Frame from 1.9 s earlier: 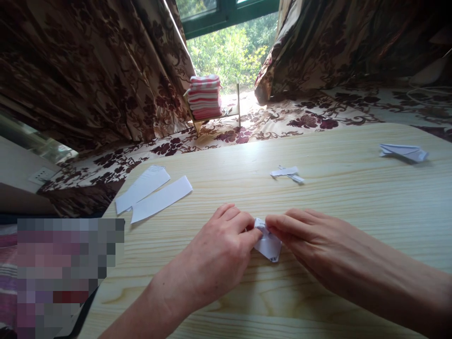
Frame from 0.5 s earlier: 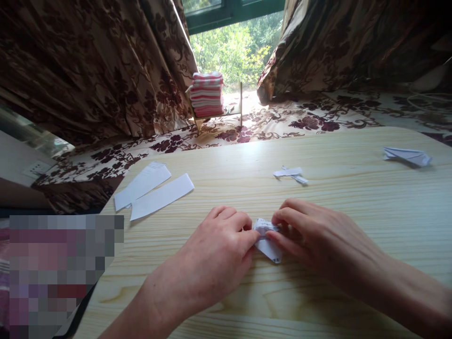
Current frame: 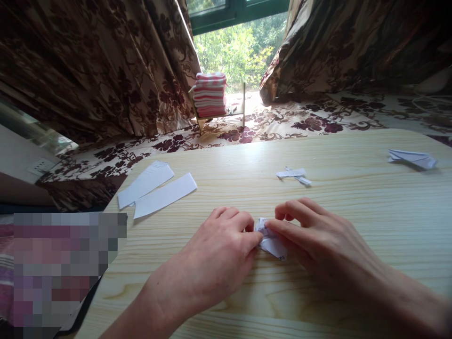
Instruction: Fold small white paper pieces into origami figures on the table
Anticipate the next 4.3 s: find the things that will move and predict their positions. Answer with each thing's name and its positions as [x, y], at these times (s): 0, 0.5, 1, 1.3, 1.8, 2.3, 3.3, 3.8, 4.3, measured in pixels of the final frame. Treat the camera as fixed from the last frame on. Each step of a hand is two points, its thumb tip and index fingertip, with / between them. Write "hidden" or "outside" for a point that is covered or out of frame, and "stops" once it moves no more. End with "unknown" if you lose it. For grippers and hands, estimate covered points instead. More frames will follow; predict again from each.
small white paper piece with torn edge and print: [270, 240] [271, 239] [269, 232] [265, 226] [265, 211] [269, 197] [282, 194] [275, 194] [280, 194]
left hand: [252, 248]/[263, 249] [254, 234]/[264, 234] [264, 228]/[263, 226] [261, 223]/[261, 221] [259, 202]/[264, 204] [262, 182]/[261, 195] [282, 191]/[281, 191] [267, 171]/[267, 178] [283, 184]/[278, 190]
right hand: [279, 231]/[269, 233] [283, 237]/[270, 236] [279, 230]/[280, 226] [277, 226]/[273, 224] [275, 201]/[270, 206] [279, 199]/[278, 210] [291, 185]/[289, 195] [289, 189]/[291, 200] [290, 191]/[288, 196]

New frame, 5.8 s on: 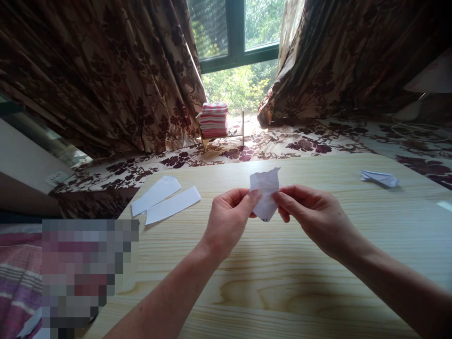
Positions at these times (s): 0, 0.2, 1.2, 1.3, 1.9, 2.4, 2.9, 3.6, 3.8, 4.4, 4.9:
small white paper piece with torn edge and print: [265, 194] [268, 193] [270, 199] [272, 201] [270, 208] [275, 216] [267, 204] [267, 210] [269, 214] [265, 222] [267, 218]
left hand: [265, 192]/[267, 199] [265, 194]/[270, 204] [273, 204]/[278, 207] [272, 203]/[281, 204] [271, 198]/[271, 202] [262, 198]/[275, 206] [268, 196]/[273, 203] [267, 197]/[270, 198] [267, 197]/[269, 202] [264, 203]/[263, 208] [260, 198]/[261, 209]
right hand: [272, 193]/[274, 206] [274, 191]/[275, 204] [269, 202]/[261, 208] [270, 206]/[261, 208] [269, 202]/[269, 211] [280, 206]/[273, 210] [281, 195]/[269, 199] [268, 198]/[270, 210] [267, 201]/[275, 212] [264, 203]/[269, 214] [267, 199]/[269, 212]

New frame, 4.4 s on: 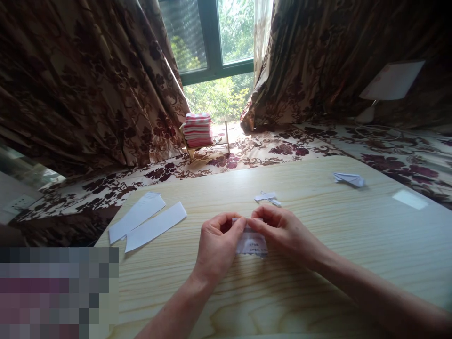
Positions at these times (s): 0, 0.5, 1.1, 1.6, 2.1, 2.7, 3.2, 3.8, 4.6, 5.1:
small white paper piece with torn edge and print: [251, 239] [253, 234] [256, 226] [256, 225] [255, 224] [250, 236] [248, 218] [251, 225] stops
pointed white origami figure: [350, 180] [350, 180] [351, 177] [352, 167] [349, 176] stops
left hand: [248, 219]/[248, 223] [244, 214]/[246, 224] [252, 217]/[251, 229] [252, 218]/[252, 226] [252, 216]/[253, 224] [243, 214]/[247, 219] [250, 220]/[257, 227] [246, 225]/[253, 227] [244, 215]/[251, 221] [248, 215]/[255, 221]
right hand: [248, 220]/[254, 229] [251, 214]/[254, 227] [356, 175]/[361, 180] [354, 169]/[357, 176] [348, 163]/[359, 168] [247, 217]/[255, 234] [251, 223]/[250, 226] [258, 225]/[251, 233] [262, 211]/[248, 208] [254, 215]/[254, 226]

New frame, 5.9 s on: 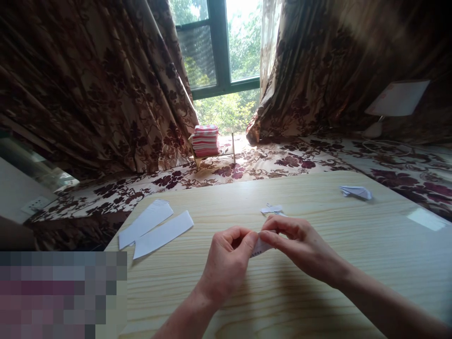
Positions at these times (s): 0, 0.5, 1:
small white paper piece with torn edge and print: [259, 245] [258, 246] [254, 235]
left hand: [260, 234]/[263, 246] [254, 239]/[255, 254] [248, 231]/[252, 246]
right hand: [260, 233]/[266, 248] [260, 235]/[266, 250] [277, 208]/[275, 219]

